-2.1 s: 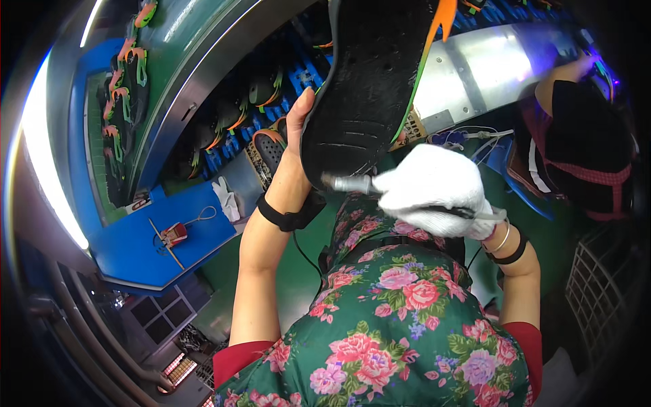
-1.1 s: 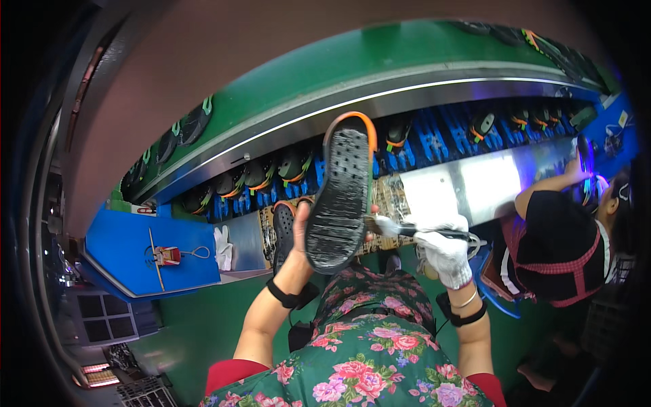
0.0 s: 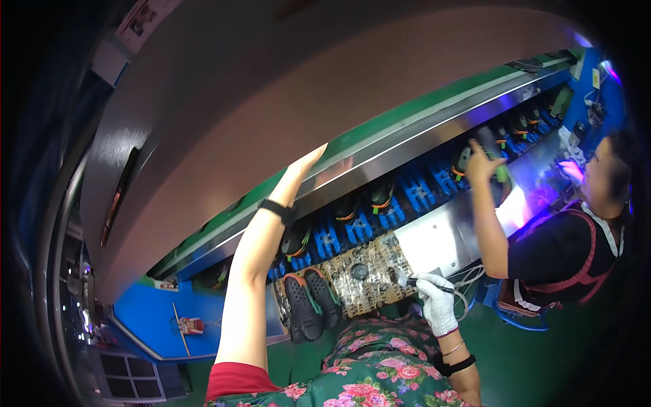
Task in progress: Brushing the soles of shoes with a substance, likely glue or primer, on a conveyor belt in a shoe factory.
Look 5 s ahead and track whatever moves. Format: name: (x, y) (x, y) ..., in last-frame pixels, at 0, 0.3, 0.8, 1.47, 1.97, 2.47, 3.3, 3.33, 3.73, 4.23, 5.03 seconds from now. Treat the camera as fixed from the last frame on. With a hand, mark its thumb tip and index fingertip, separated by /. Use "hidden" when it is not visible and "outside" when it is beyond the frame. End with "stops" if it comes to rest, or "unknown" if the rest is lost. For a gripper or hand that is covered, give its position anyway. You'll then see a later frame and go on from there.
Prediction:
glue brush with black handle: (414, 282) (419, 287) (422, 278) (378, 282) (385, 305) (377, 287) (355, 317) (358, 315) (367, 308) (362, 318) (375, 329)
black sole with orange-green trim: hidden hidden (272, 212) (373, 311) (366, 300) (381, 305) (365, 291) (365, 289) (363, 288) (360, 281) (349, 284)
left hand: (329, 125)/(314, 112) (322, 121)/(314, 108) (215, 232)/(208, 217) (342, 278)/(382, 283) (325, 285)/(377, 283) (337, 304)/(385, 287) (339, 292)/(376, 277) (339, 291)/(377, 276) (333, 289)/(365, 272) (327, 288)/(382, 276) (321, 291)/(375, 282)
right hand: (420, 285)/(420, 278) (424, 292)/(424, 284) (428, 281)/(427, 277) (386, 289)/(383, 274) (391, 318)/(389, 305) (377, 317)/(372, 311) (370, 334)/(364, 324) (371, 333)/(365, 323) (376, 332)/(370, 322) (375, 338)/(364, 331) (381, 349)/(378, 342)

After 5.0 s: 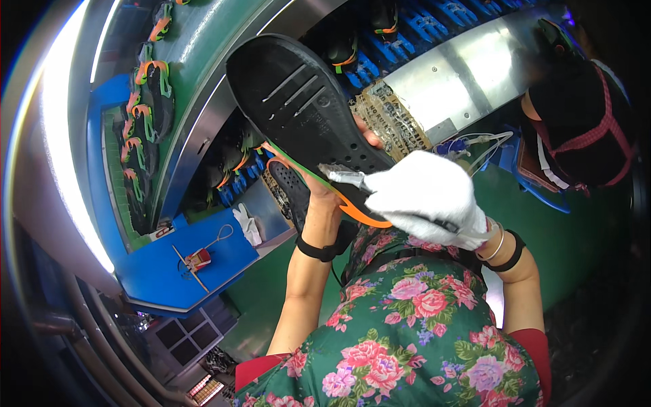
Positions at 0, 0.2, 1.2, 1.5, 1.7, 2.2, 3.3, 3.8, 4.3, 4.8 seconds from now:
glue brush with black handle: (364, 182) (367, 195) (384, 195) (383, 194) (384, 191) (403, 181) (408, 188) (413, 176) (398, 181) (390, 190)
black sole with orange-green trim: (310, 127) (303, 125) (298, 108) (305, 103) (318, 95) (314, 98) (326, 89) (345, 88) (364, 107) (384, 116)
left hand: (275, 149)/(349, 117) (276, 140)/(340, 115) (277, 126)/(347, 107) (263, 121)/(345, 95) (254, 126)/(353, 85) (269, 116)/(352, 81) (297, 101)/(373, 89) (309, 104)/(380, 85) (298, 89)/(376, 79) (323, 95)/(387, 101)
right hand: (383, 214)/(374, 202) (389, 217)/(379, 206) (404, 212)/(399, 200) (403, 221)/(393, 212) (402, 222)/(392, 215) (420, 201)/(420, 192) (425, 211)/(424, 202) (428, 196)/(426, 185) (420, 208)/(410, 201) (414, 216)/(402, 212)

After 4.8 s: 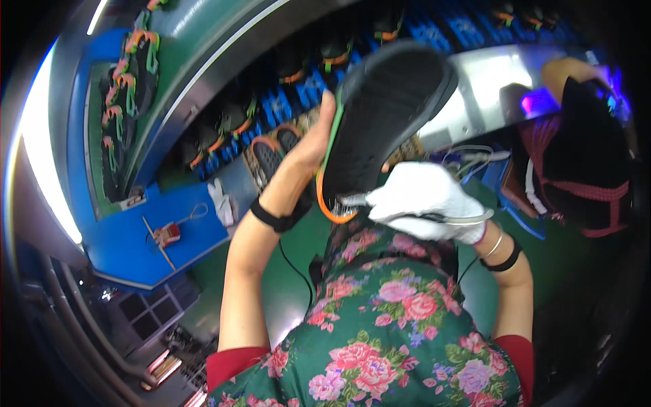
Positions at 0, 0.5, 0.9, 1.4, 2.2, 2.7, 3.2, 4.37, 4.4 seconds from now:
glue brush with black handle: (370, 200) (402, 152) (404, 157) (395, 88) (393, 110) (364, 167) (369, 162) (389, 216) (393, 206)
black sole with orange-green trim: (376, 122) (371, 135) (366, 133) (380, 127) (369, 116) (343, 79) (330, 75) (371, 97) (373, 96)
left hand: (319, 91)/(383, 107) (356, 140)/(381, 134) (297, 144)/(358, 127) (335, 137)/(399, 125) (319, 135)/(389, 125) (303, 109)/(399, 78) (293, 94)/(389, 63) (287, 103)/(397, 84) (294, 101)/(395, 88)
right hand: (390, 230)/(379, 225) (416, 168)/(413, 154) (412, 181)/(413, 167) (415, 144)/(400, 116) (408, 164)/(397, 139) (390, 187)/(383, 175) (391, 203)/(380, 191) (410, 233)/(407, 224) (411, 226)/(408, 217)

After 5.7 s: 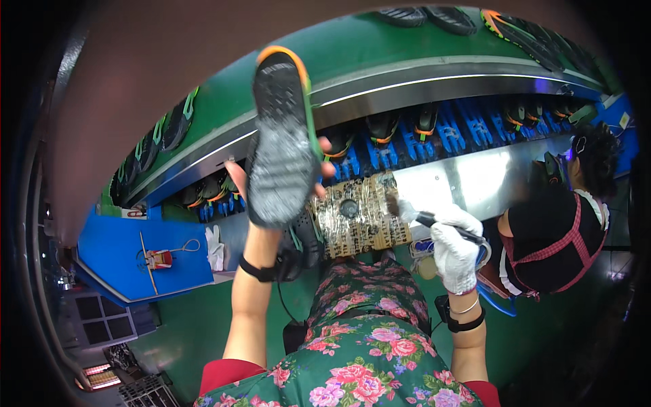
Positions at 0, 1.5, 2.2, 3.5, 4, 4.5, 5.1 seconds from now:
glue brush with black handle: (424, 218) (454, 231) (411, 219) (381, 228) (401, 219) (384, 256) (389, 265)
black sole with orange-green trim: (283, 142) (247, 76) stops
black sole with orange-green trim: (401, 15) (338, 221) (396, 236) (381, 212) (378, 217) (395, 214) (399, 207)
left hand: (221, 161)/(303, 124) (257, 150)/(272, 143) (334, 210)/(399, 220) (336, 218)/(374, 205) (324, 214)/(372, 205) (326, 208)/(408, 220) (313, 202)/(391, 199)
right hand: (432, 232)/(437, 220) (462, 237)/(463, 226) (418, 235)/(418, 221) (392, 254)/(392, 238) (405, 255)/(404, 237) (393, 276)/(390, 264) (398, 284)/(397, 275)

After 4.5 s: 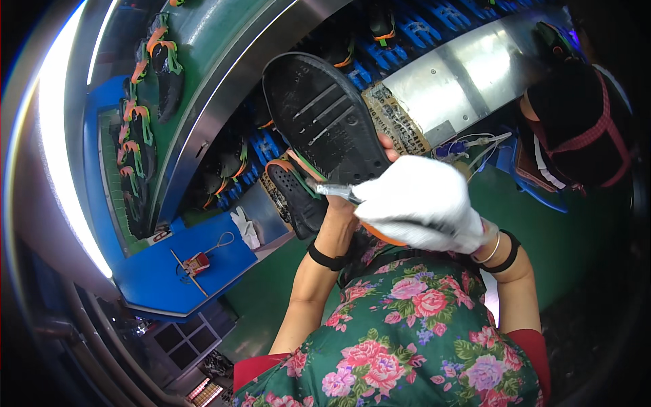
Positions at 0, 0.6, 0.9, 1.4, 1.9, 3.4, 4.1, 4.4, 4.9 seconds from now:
glue brush with black handle: (353, 193) (367, 200) (372, 201) (379, 194) (384, 191) (399, 175) (383, 197) (405, 144) (407, 141)
black sole with orange-green trim: (331, 142) (319, 136) (311, 134) (302, 119) (297, 108) (318, 107) (385, 120) (370, 149) (371, 132)
left hand: (288, 159)/(384, 136) (268, 160)/(352, 119) (258, 158)/(342, 115) (281, 132)/(340, 107) (280, 124)/(341, 100) (269, 116)/(351, 91) (315, 90)/(398, 102) (346, 133)/(382, 132) (328, 141)/(366, 127)
right hand: (376, 212)/(361, 201) (388, 220)/(378, 212) (395, 220)/(387, 213) (400, 216)/(395, 207) (405, 208)/(400, 197) (415, 199)/(410, 189) (407, 221)/(397, 216) (418, 156)/(413, 141) (419, 171)/(413, 153)

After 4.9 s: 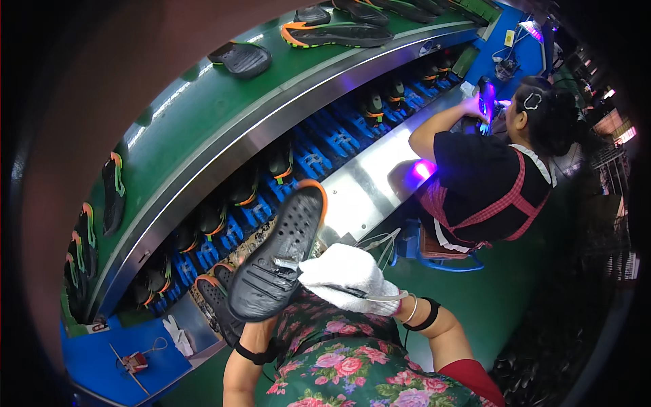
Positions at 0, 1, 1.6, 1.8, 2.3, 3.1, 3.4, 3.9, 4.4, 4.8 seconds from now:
glue brush with black handle: (301, 267) (285, 229) (287, 244) (275, 276) (284, 272) (296, 315) (295, 299) (298, 288) (295, 230) (325, 237)
black sole with orange-green trim: (280, 254) (291, 246) (262, 234) (254, 223) (238, 226) (253, 233) (271, 233) (284, 220) (286, 247) (153, 201)
left hand: (247, 262)/(276, 250) (262, 265)/(303, 247) (234, 250)/(287, 215) (233, 245)/(286, 210) (219, 240)/(274, 204) (215, 249)/(276, 212) (228, 240)/(287, 221) (238, 233)/(284, 220) (251, 255)/(292, 240) (117, 235)/(163, 181)
right hand: (312, 285)/(305, 275) (303, 266)/(289, 250) (300, 272)/(289, 262) (296, 287)/(284, 279) (302, 292)/(293, 285) (315, 316)/(305, 310) (317, 316)/(304, 314) (314, 305)/(307, 300) (308, 248)/(300, 239) (337, 242)/(335, 232)

